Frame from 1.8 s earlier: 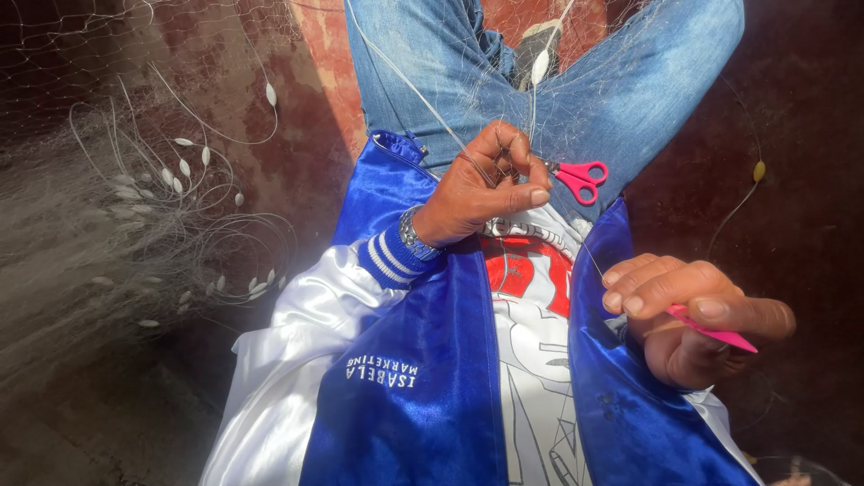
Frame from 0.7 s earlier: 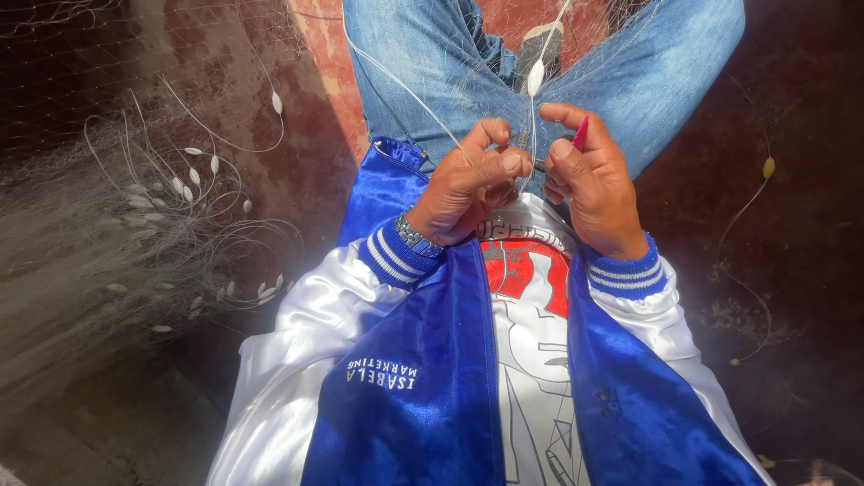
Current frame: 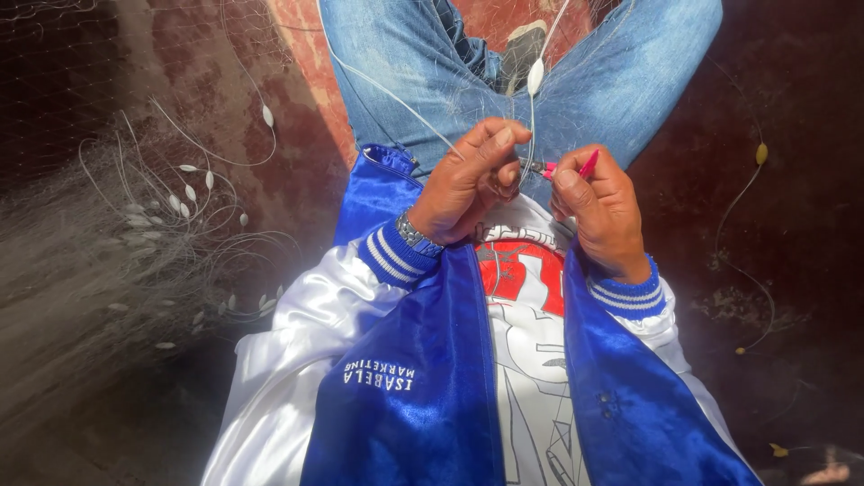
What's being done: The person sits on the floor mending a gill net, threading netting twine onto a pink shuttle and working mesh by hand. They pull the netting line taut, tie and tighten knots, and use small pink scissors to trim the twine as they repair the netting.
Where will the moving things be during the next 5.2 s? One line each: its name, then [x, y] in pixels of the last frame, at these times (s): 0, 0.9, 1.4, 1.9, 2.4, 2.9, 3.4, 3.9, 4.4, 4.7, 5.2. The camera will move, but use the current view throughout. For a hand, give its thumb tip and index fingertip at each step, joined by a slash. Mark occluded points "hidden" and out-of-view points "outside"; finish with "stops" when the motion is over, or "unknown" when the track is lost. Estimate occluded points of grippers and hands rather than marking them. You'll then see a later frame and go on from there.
pink netting shuttle: [587, 169] [583, 164] [562, 259] [545, 132] [516, 177] [462, 249] [529, 184] [522, 173] [522, 174] [530, 191] [506, 282]
gill net with white float line: [524, 155] [495, 157] [480, 159] [475, 159] [479, 155] [481, 150] [495, 154] [494, 157] [494, 157] [492, 156] [490, 150]
left hand: [508, 136]/[528, 131] [449, 124]/[458, 141] [431, 129]/[444, 145] [453, 145]/[463, 158] [473, 154]/[481, 167] [484, 156]/[473, 149] [473, 142]/[464, 134] [474, 147]/[464, 138] [471, 146]/[461, 137] [496, 162]/[482, 150] [486, 146]/[475, 143]
right hand: [562, 174]/[558, 181] [591, 163]/[589, 145] [565, 268]/[557, 253] [559, 134]/[543, 114] [506, 178]/[505, 153] [455, 261]/[438, 257] [522, 184]/[512, 172] [522, 174]/[519, 160] [520, 176]/[524, 171] [524, 200]/[541, 161] [491, 313]/[463, 320]

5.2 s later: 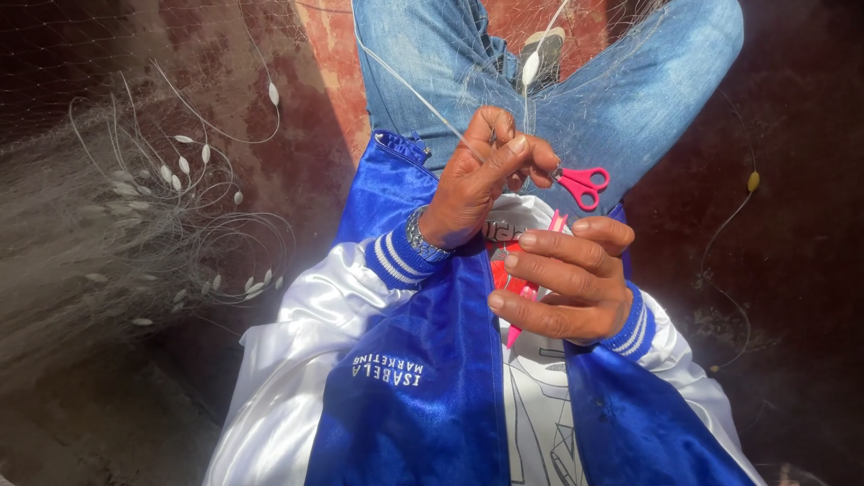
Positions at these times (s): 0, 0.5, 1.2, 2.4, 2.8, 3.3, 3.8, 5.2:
pink netting shuttle: [535, 279] [547, 281] [560, 302] [597, 203] [557, 162] [536, 191] [588, 319] [547, 156]
left hand: [521, 142]/[509, 138] [544, 170]/[516, 141] [541, 169]/[514, 141] [526, 148]/[523, 144] [522, 145]/[524, 138] [536, 155]/[536, 144] [541, 147]/[547, 140] [524, 154]/[528, 130]
right hand: [518, 309]/[487, 314] [532, 280]/[518, 263] [542, 310]/[523, 294] [602, 206]/[579, 184] [554, 160]/[549, 140] [535, 182]/[525, 172] [572, 322]/[557, 299] [549, 161]/[562, 152]

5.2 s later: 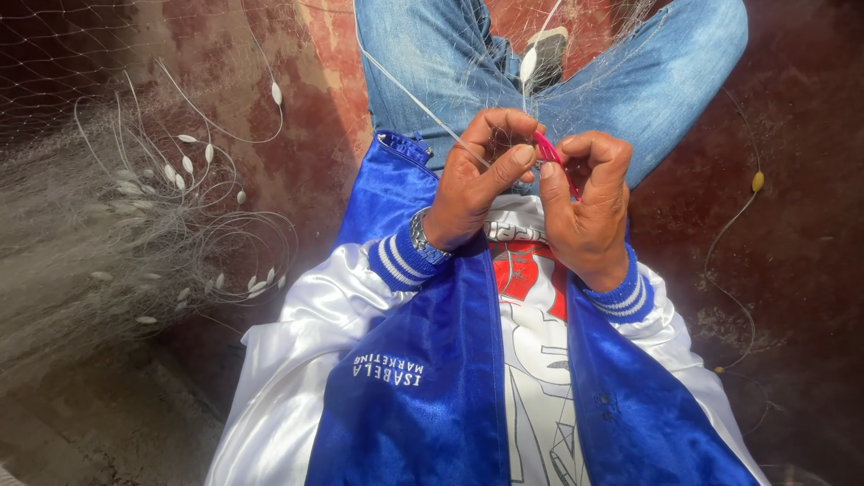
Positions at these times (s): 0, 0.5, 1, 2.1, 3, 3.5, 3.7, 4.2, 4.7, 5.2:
pink netting shuttle: [551, 154] [534, 161] [507, 149] [536, 184] [536, 178] [533, 174] stops
small pink scissors: [579, 181] [579, 181] [565, 177] [630, 200] [633, 185] [614, 188] [612, 183] [606, 185] [613, 177] [609, 176]
gill net with white float line: [527, 135] [532, 134] [514, 142] [552, 164] [556, 156] [554, 158] [551, 158] [550, 152] stops
left hand: [527, 152]/[531, 128] [503, 130]/[513, 118] [465, 109]/[474, 99] [495, 148]/[502, 138] [498, 144]/[504, 133] [496, 142]/[504, 133] [497, 142]/[504, 133] [508, 146]/[510, 137] stops
right hand: [553, 158]/[566, 150] [594, 171]/[606, 155] [568, 183]/[578, 178] [612, 191]/[608, 186] [626, 184]/[619, 175] [604, 183]/[603, 177] [605, 180]/[605, 174] [594, 184]/[596, 177] [599, 185]/[608, 166] [597, 184]/[601, 166]

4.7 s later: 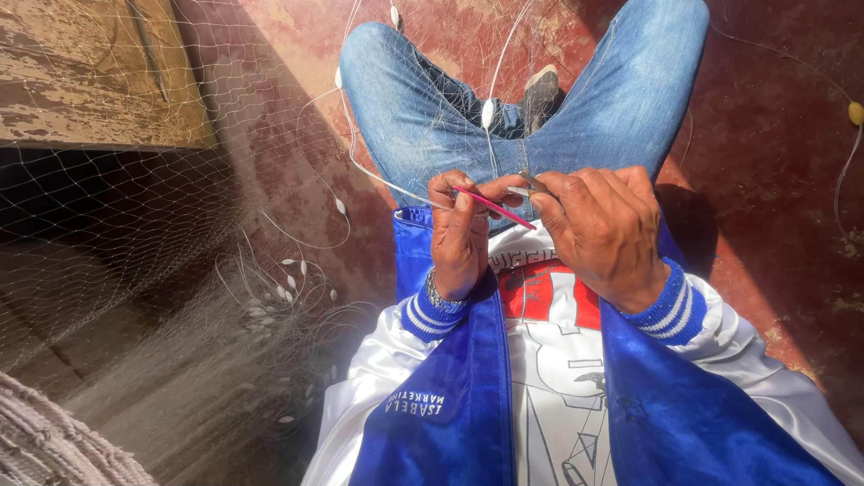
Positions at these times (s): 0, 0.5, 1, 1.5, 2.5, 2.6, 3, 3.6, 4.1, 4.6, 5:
pink netting shuttle: [491, 207] [490, 206] [489, 207] [488, 206] [488, 206] [488, 206] [487, 206] [488, 205] [490, 204] [476, 194] [457, 187]
small pink scissors: [540, 192] [539, 191] [535, 192] [535, 192] [534, 192] [533, 192] [533, 190] [532, 190] [535, 190] [603, 159] [579, 183]
gill net with white float line: [495, 186] [496, 186] [493, 185] [492, 185] [489, 184] [488, 184] [488, 184] [488, 184] [489, 182] [471, 176] [452, 176]
left hand: [462, 196]/[465, 189] [463, 197]/[463, 187] [463, 195]/[464, 185] [462, 194]/[463, 184] [464, 195]/[464, 188] [464, 196]/[465, 186] [465, 193]/[465, 186] [465, 191]/[466, 181] [468, 190]/[468, 181] [450, 179]/[452, 177] [424, 174]/[427, 166]
right hand: [532, 201]/[540, 183] [533, 201]/[535, 185] [529, 204]/[529, 188] [528, 204]/[533, 188] [529, 199]/[532, 183] [529, 199]/[532, 183] [530, 199]/[534, 186] [531, 198]/[537, 188] [535, 199]/[540, 192] [597, 158]/[603, 145] [572, 183]/[580, 176]

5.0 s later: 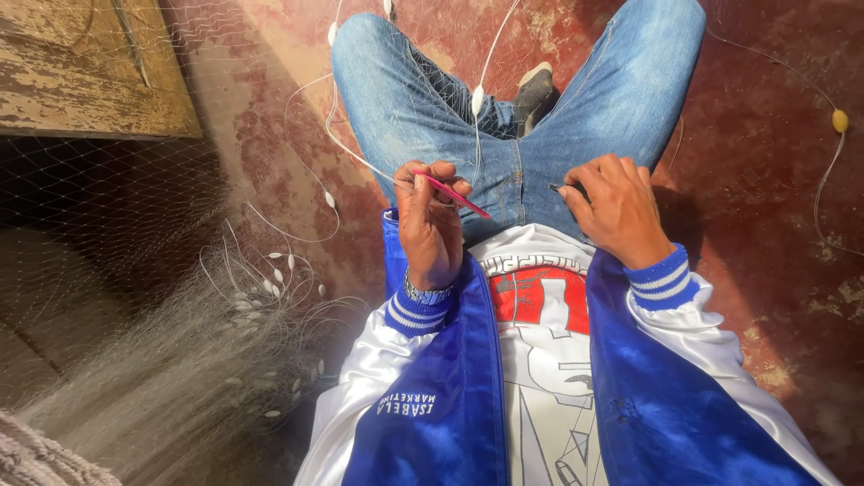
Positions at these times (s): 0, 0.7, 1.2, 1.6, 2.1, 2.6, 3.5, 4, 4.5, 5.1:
pink netting shuttle: [451, 193] [432, 191] [319, 147] [319, 97] [335, 73] [357, 127] [345, 167] [360, 167] [396, 173] [399, 187]
small pink scissors: [572, 190] [562, 202] [568, 201] [584, 206] [587, 208] [591, 198] [547, 199] [564, 207] stops
gill net with white float line: [445, 182] [416, 184] [300, 127] [299, 72] [298, 41] [331, 100] [316, 144] [333, 139] [381, 152] [360, 167]
left hand: [418, 179]/[421, 171] [392, 175]/[397, 167] [266, 130]/[269, 114] [271, 67]/[274, 61] [290, 42]/[293, 32] [310, 102]/[318, 84] [290, 149]/[294, 132] [309, 143]/[306, 137] [357, 145]/[365, 134] [358, 179]/[363, 176]
right hand: [565, 191]/[573, 184] [531, 210]/[537, 199] [516, 214]/[522, 205] [539, 207]/[526, 203] [535, 175]/[537, 190] [526, 170]/[534, 181] [530, 206]/[535, 191] outside [577, 415]/[521, 402] [424, 214]/[418, 162]

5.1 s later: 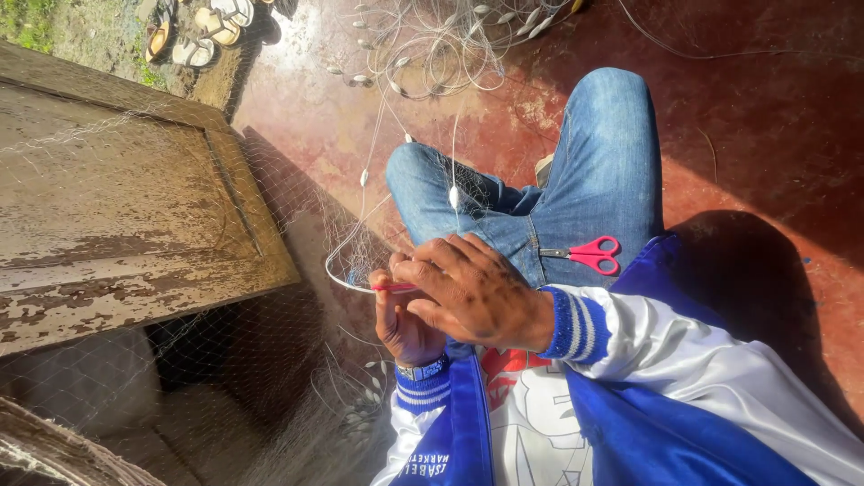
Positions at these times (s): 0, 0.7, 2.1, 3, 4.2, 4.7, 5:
pink netting shuttle: [398, 288] [521, 173] [664, 121] [639, 170] [695, 153] [684, 181] [685, 184]
gill net with white float line: [378, 279] [362, 340] [504, 202] [484, 183] [521, 222] [524, 234] [528, 243]
left hand: [379, 288]/[382, 285] [321, 363]/[339, 359] [376, 242]/[377, 231] [380, 238]/[359, 244] [385, 248]/[387, 247] [388, 243]/[393, 241] [388, 250]/[396, 244]
right hand: [406, 303]/[390, 272] [515, 158]/[513, 148] [662, 86]/[655, 87] [642, 142]/[632, 136] [716, 127]/[730, 127] [700, 150]/[714, 172] [693, 144]/[675, 143]

